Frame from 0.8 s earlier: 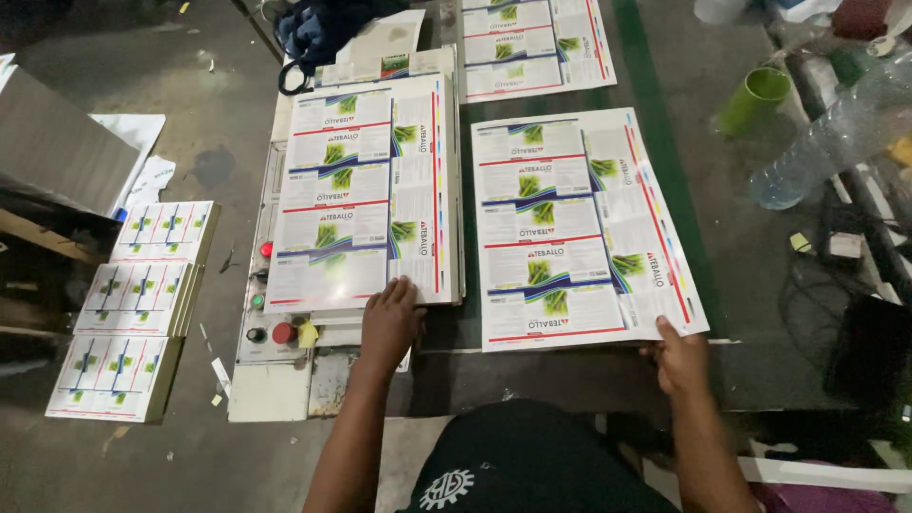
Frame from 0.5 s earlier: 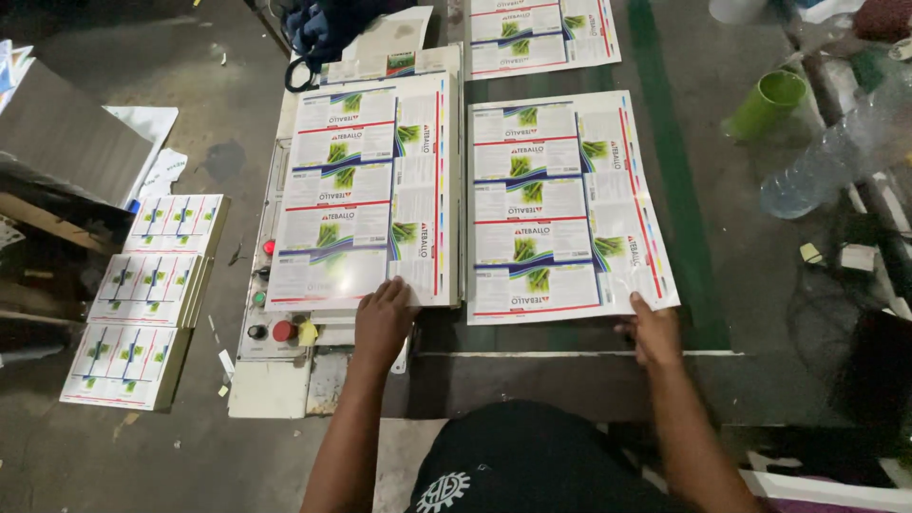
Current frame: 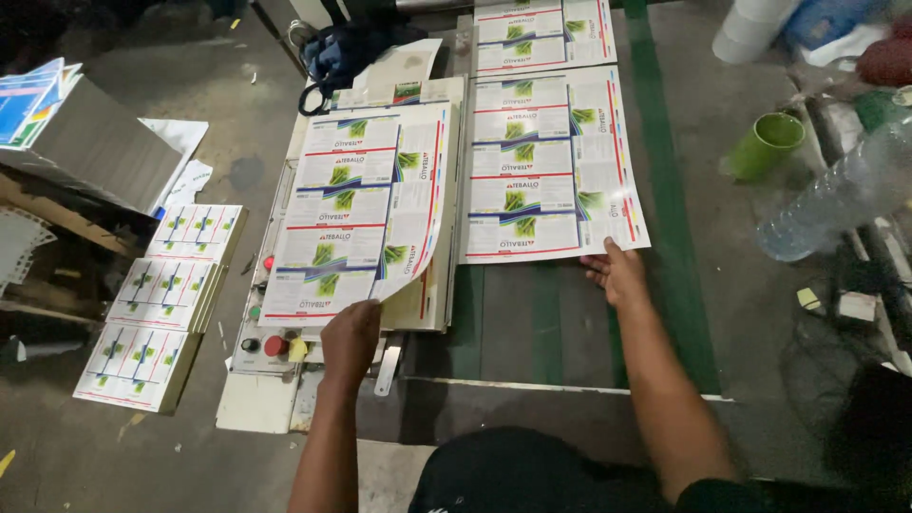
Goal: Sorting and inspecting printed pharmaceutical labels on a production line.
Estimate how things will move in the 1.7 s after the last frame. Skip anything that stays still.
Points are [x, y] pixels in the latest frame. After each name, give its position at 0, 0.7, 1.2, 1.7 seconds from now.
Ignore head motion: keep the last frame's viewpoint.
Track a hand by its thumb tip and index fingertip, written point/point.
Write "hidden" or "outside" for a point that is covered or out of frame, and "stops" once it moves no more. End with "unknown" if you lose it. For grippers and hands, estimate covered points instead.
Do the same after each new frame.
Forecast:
printed label sheet: [549, 161] [514, 91] stops
printed label sheet: [361, 209] [436, 277] [498, 261] [573, 221]
left hand: [379, 312]/[378, 308] [518, 373]/[517, 367] [433, 337]/[433, 334] [405, 326]/[391, 296]
right hand: [607, 240]/[603, 238] [503, 392]/[500, 366] [573, 380]/[569, 373] [609, 328]/[609, 320]

